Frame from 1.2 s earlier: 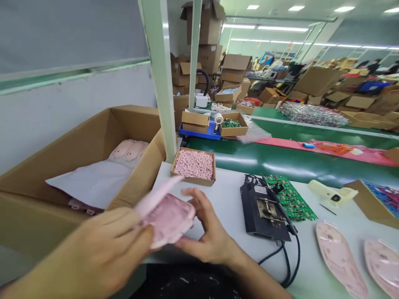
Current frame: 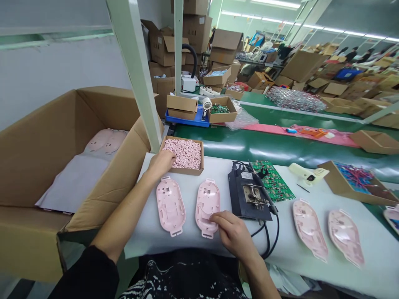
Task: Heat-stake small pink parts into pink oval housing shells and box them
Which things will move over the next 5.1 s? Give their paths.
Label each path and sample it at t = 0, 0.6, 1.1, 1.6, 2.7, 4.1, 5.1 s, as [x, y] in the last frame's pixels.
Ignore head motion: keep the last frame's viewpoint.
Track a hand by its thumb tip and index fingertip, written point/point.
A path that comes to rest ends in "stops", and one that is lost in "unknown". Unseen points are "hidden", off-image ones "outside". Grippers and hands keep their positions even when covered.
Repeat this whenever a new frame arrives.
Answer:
small pink plastic part: hidden [186, 185] [187, 199] [187, 201] [187, 205] [165, 190] [165, 189]
small pink plastic part: hidden [189, 187] [190, 201] [190, 203] [193, 205] [208, 190] [209, 189]
left hand: [173, 160]/[176, 162] [184, 184]/[185, 184] [186, 200]/[184, 195] [188, 203]/[187, 196] [185, 206]/[185, 206] [162, 194]/[167, 190] [163, 192]/[163, 188]
right hand: [221, 223]/[208, 221] [189, 196]/[189, 183] [190, 201]/[190, 200] [190, 205]/[189, 203] [197, 205]/[197, 208] [208, 193]/[207, 190] [210, 192]/[208, 188]

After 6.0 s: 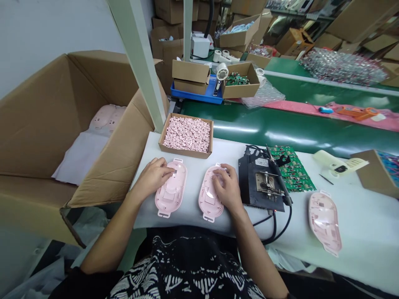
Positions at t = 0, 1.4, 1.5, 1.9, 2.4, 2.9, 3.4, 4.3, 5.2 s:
pink oval housing shell: [171, 189] [175, 192] [176, 193] [177, 191] [183, 207] [185, 211] [176, 190] stops
black soldering iron: [283, 189] [283, 189] [283, 189] [283, 189] [283, 189] [283, 189] [287, 181] [232, 178] [231, 168]
left hand: [170, 173]/[174, 172] [182, 174]/[182, 167] [182, 174]/[182, 167] [180, 175]/[180, 166] [187, 190]/[190, 172] [191, 190]/[193, 178] [173, 173]/[171, 162] [173, 175]/[172, 163] [173, 174]/[172, 166]
right hand: [215, 176]/[213, 173] [213, 176]/[213, 164] [213, 177]/[213, 163] [211, 179]/[213, 166] [192, 187]/[190, 173] [213, 186]/[212, 173] [289, 176]/[282, 176] [230, 179]/[228, 177] [265, 187]/[239, 176]

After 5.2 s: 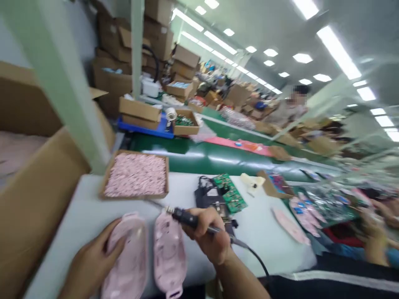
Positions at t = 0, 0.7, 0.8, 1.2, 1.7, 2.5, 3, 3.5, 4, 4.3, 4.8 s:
pink oval housing shell: [127, 259] [131, 275] [132, 275] [132, 274] [132, 274] [132, 274] [132, 275] [125, 271] [132, 261] stops
black soldering iron: [195, 221] [169, 256] [169, 257] [166, 264] [167, 263] [168, 263] [167, 264] [203, 230] [203, 242] stops
left hand: [123, 237]/[121, 223] [125, 247]/[129, 226] [125, 247]/[129, 226] [126, 247]/[129, 226] [126, 247]/[130, 227] [126, 246]/[130, 227] [126, 247]/[130, 227] [125, 236]/[124, 218] [166, 229]/[162, 236] stops
right hand: [227, 246]/[204, 235] [167, 254]/[167, 255] [167, 255]/[167, 257] [163, 261]/[162, 267] [164, 262]/[162, 268] [165, 263]/[165, 268] [163, 261]/[161, 269] [200, 231]/[203, 232] [200, 236]/[203, 244] stops

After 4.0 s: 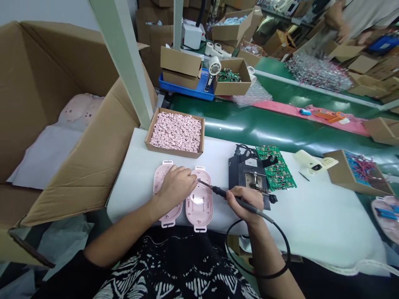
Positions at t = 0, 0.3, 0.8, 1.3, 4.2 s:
pink oval housing shell: [167, 194] [167, 194] [167, 194] [167, 194] [298, 216]
pink oval housing shell: [199, 199] [199, 199] [199, 199] [199, 199] outside
left hand: [196, 179]/[192, 183] [195, 179]/[191, 185] [194, 180]/[191, 185] [194, 180]/[191, 185] [277, 229]/[306, 235]
right hand: [228, 192]/[230, 198] [227, 192]/[230, 199] [226, 192]/[228, 199] [225, 190]/[227, 197] [371, 226]/[367, 218]

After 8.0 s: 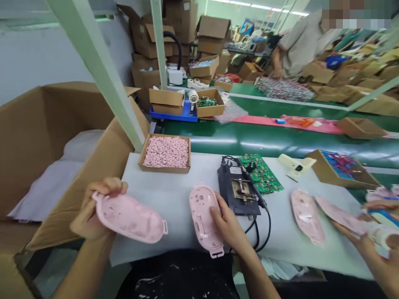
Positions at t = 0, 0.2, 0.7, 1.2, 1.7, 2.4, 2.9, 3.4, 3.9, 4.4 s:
pink oval housing shell: [130, 218] [147, 211] [151, 220] [159, 219] stops
pink oval housing shell: [206, 220] [195, 212] stops
small pink plastic part: hidden hidden hidden hidden [172, 159] [171, 188] [173, 197] [173, 200] [149, 198] [158, 198]
small pink plastic part: hidden hidden hidden hidden [174, 158] [175, 187] [176, 199] [178, 202] [196, 191] [191, 196]
left hand: [82, 201]/[97, 198] [132, 183]/[140, 185] [152, 198]/[154, 184] [157, 172]/[159, 168] [174, 164]/[177, 153] [173, 194]/[180, 191] [173, 200]/[174, 210] [175, 205]/[174, 218] [148, 202]/[149, 199] [156, 198]/[158, 199]
right hand: [211, 205]/[210, 191] [204, 204]/[204, 190] [183, 171]/[181, 168] [166, 159]/[165, 162] [175, 158]/[174, 157] [177, 192]/[176, 184] [178, 196]/[175, 194] [174, 212]/[178, 201] [200, 189]/[197, 186] [192, 195]/[192, 197]

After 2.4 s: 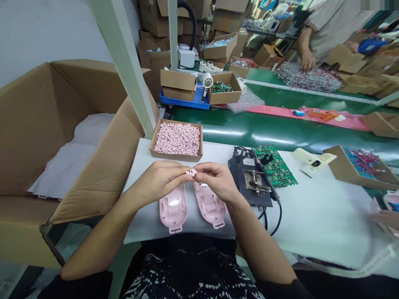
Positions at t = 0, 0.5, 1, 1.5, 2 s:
small pink plastic part: [190, 173] [191, 181] [191, 184] [163, 182] [171, 183]
small pink plastic part: [193, 172] [195, 184] [197, 187] [212, 178] [203, 183]
left hand: [192, 178]/[198, 176] [192, 184]/[191, 195] [194, 190]/[190, 202] [162, 185]/[162, 182] [169, 182]/[170, 184]
right hand: [195, 177]/[194, 169] [197, 181]/[194, 179] [193, 196]/[196, 186] [216, 176]/[212, 173] [205, 182]/[204, 185]

